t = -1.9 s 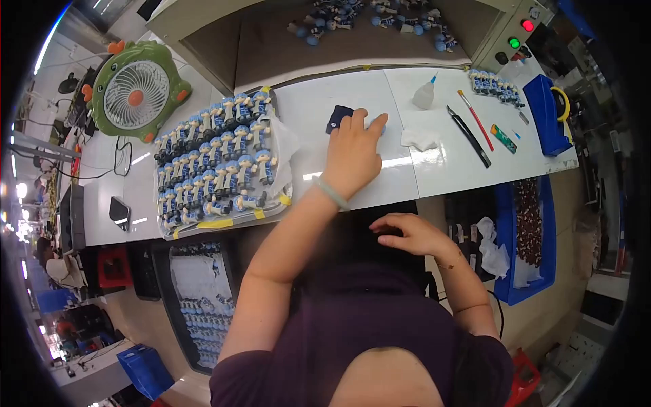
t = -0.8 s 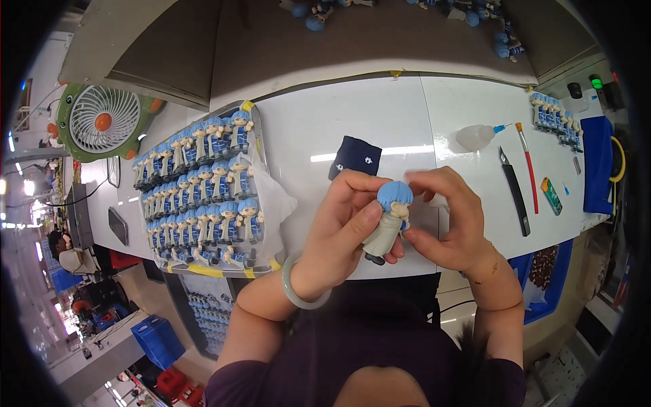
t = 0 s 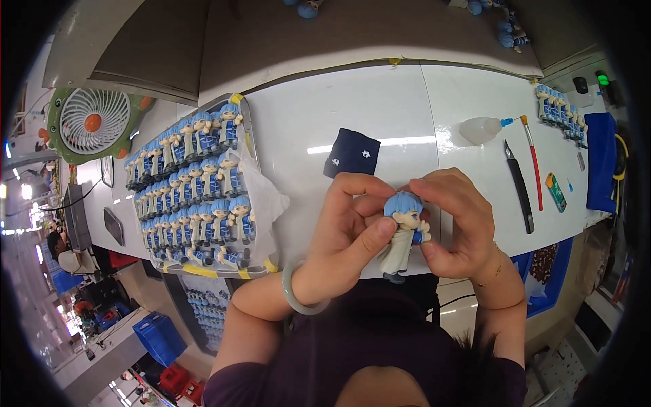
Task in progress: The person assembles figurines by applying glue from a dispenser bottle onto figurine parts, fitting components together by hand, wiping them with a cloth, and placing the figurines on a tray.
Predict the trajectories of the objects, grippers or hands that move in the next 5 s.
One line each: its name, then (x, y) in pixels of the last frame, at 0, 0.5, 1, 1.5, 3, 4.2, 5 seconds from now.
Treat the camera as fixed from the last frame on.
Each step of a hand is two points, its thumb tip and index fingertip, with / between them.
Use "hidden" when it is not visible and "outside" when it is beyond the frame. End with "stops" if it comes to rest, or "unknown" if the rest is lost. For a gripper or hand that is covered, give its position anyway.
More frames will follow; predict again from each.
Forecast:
blue-haired figurine: (403, 233) (417, 223) (424, 227) (423, 229) (381, 215) (356, 210) (369, 202)
glue bottle with blue needle tip: (481, 129) (481, 129) (481, 129) (481, 129) (454, 184) (444, 197) (446, 197)
left hand: (392, 225)/(390, 185) (385, 216)/(390, 187) (398, 238)/(406, 180) (402, 244)/(406, 185) (390, 253)/(393, 219) (387, 263)/(374, 198) (386, 240)/(376, 196)
right hand: (418, 247)/(410, 188) (415, 234)/(403, 201) (424, 247)/(433, 237) (425, 248)/(434, 237) (441, 206)/(430, 180) (442, 208)/(432, 181) (452, 201)/(440, 175)

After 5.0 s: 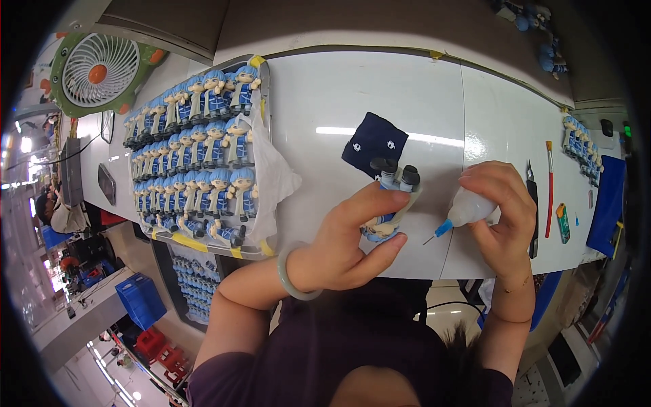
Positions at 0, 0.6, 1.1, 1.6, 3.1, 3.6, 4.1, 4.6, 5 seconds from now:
blue-haired figurine: (391, 198) (397, 204) (400, 205) (403, 206) (404, 252) (376, 275) (338, 284) (365, 259) (376, 242)
glue bottle with blue needle tip: (470, 208) (476, 217) (474, 218) (477, 222) (501, 171) (451, 245) (412, 266) (443, 259) (452, 246)
left hand: (400, 241)/(402, 194) (400, 250)/(422, 200) unknown
right hand: (470, 212)/(467, 183) (487, 214)/(477, 194) (482, 213)/(478, 199) (481, 217)/(480, 205) (491, 195)/(491, 163) (395, 282)/(420, 250) (350, 303)/(380, 263) (390, 283)/(413, 253) (386, 275)/(424, 236)

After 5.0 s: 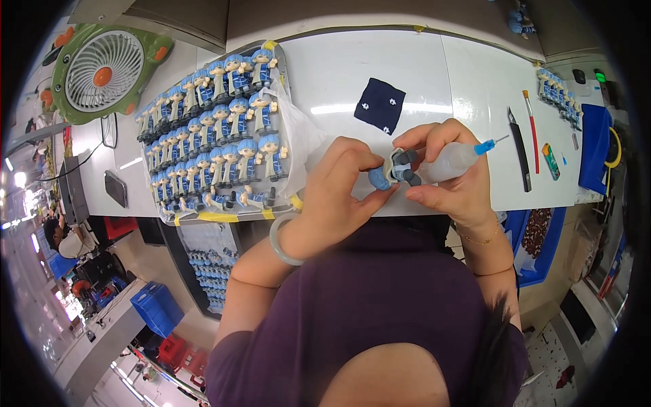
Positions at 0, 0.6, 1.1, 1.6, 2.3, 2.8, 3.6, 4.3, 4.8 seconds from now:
blue-haired figurine: (394, 171) (391, 199) (362, 194) (374, 191) (374, 199) (354, 207) (360, 202) stops
glue bottle with blue needle tip: (452, 161) (451, 181) (450, 174) (447, 195) (448, 199) (448, 202) (446, 203) (442, 205) (446, 201)
left hand: (388, 186)/(380, 163) (381, 207)/(381, 177) (387, 223)/(370, 178) (374, 212)/(379, 173) (375, 215)/(378, 175) (366, 223)/(373, 186) (369, 219)/(374, 184) stops
right hand: (407, 192)/(429, 157) (413, 230)/(429, 191) (434, 198)/(432, 170) (438, 204)/(437, 182) (453, 194)/(451, 177) (461, 199)/(451, 182) (459, 201)/(447, 187) (454, 210)/(445, 194) (461, 198)/(451, 185)

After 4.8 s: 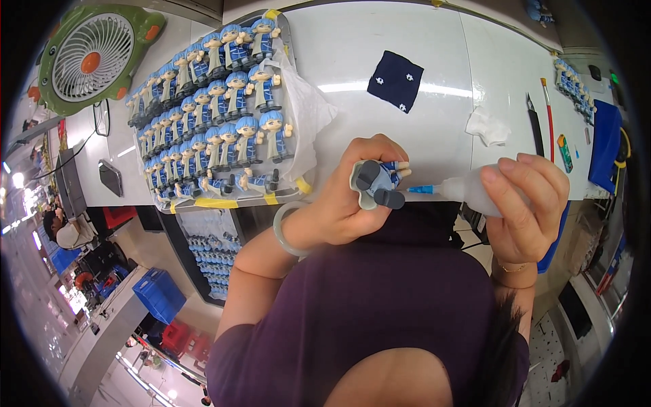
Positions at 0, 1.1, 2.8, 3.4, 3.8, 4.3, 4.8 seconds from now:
blue-haired figurine: (377, 182) (389, 197) (367, 177) (368, 171) (387, 177) stops
glue bottle with blue needle tip: (476, 190) (504, 178) (475, 195) (478, 188) (475, 188) (474, 191) (473, 195)
left hand: (386, 205)/(396, 160) (391, 215)/(400, 177) (394, 235)/(386, 177) (391, 193)/(385, 158) (395, 200)/(393, 175) (392, 199)/(391, 160) (389, 197)/(391, 171)
right hand: (489, 188)/(485, 173) (483, 181)/(496, 154) (465, 194)/(469, 171) (472, 189)/(475, 165) (471, 190)/(474, 166) (472, 192)/(473, 170) (476, 190)/(477, 174)

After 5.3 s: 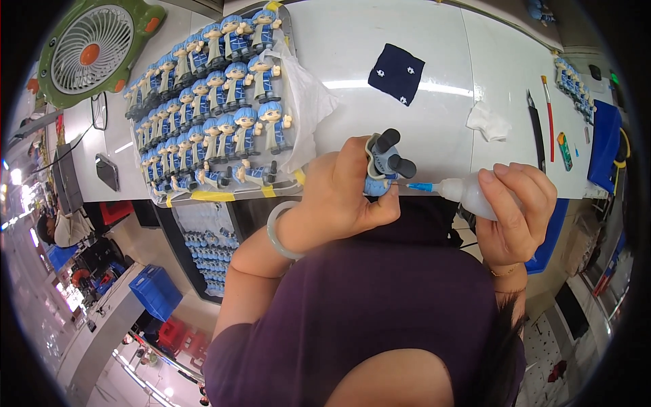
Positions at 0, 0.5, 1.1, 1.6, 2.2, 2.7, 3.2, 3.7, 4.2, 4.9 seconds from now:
blue-haired figurine: (384, 164) (387, 163) (385, 161) (379, 162) (386, 160) (386, 167) (102, 157) (139, 96) hidden hidden
glue bottle with blue needle tip: (474, 193) (473, 192) (469, 190) (523, 141) (510, 108) (511, 107) (508, 106) (510, 107) (501, 102) (510, 105)
left hand: (393, 184)/(383, 141) (392, 182)/(383, 142) (391, 180)/(383, 142) (384, 190)/(378, 152) (383, 208)/(394, 179) (379, 212)/(393, 190) (94, 163)/(100, 155) (140, 111)/(141, 123) (145, 81)/(142, 80) outside
right hand: (490, 199)/(481, 175) (485, 197)/(477, 176) (485, 198)/(476, 176) (506, 144)/(518, 123) (497, 108)/(505, 97) (500, 106)/(506, 93) (499, 104)/(503, 92) (500, 105)/(505, 94) (487, 107)/(497, 96) (495, 108)/(522, 85)

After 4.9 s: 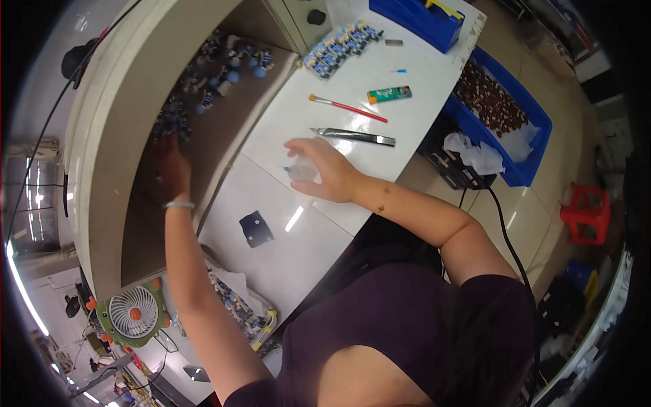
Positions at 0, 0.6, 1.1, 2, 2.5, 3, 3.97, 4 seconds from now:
glue bottle with blue needle tip: (302, 171) (295, 180) (295, 180) (295, 180) (295, 180) (294, 242) (296, 280) (296, 280)
blue-haired figurine: hidden (278, 295) (289, 305) (280, 295) (278, 305) (286, 314) stops
left hand: (177, 145)/(174, 135) (286, 301)/(246, 290) (263, 314)/(289, 288) (275, 313)/(285, 289) (301, 305)/(274, 292) (308, 311)/(283, 299) (303, 305)/(290, 301) (304, 305)/(289, 300)
right hand: (299, 187)/(292, 150) (302, 295)/(279, 280) (316, 294)/(286, 295) (307, 260)/(279, 232) (310, 178)/(296, 147) (316, 243)/(294, 231) (327, 254)/(296, 266) (328, 254)/(296, 266)

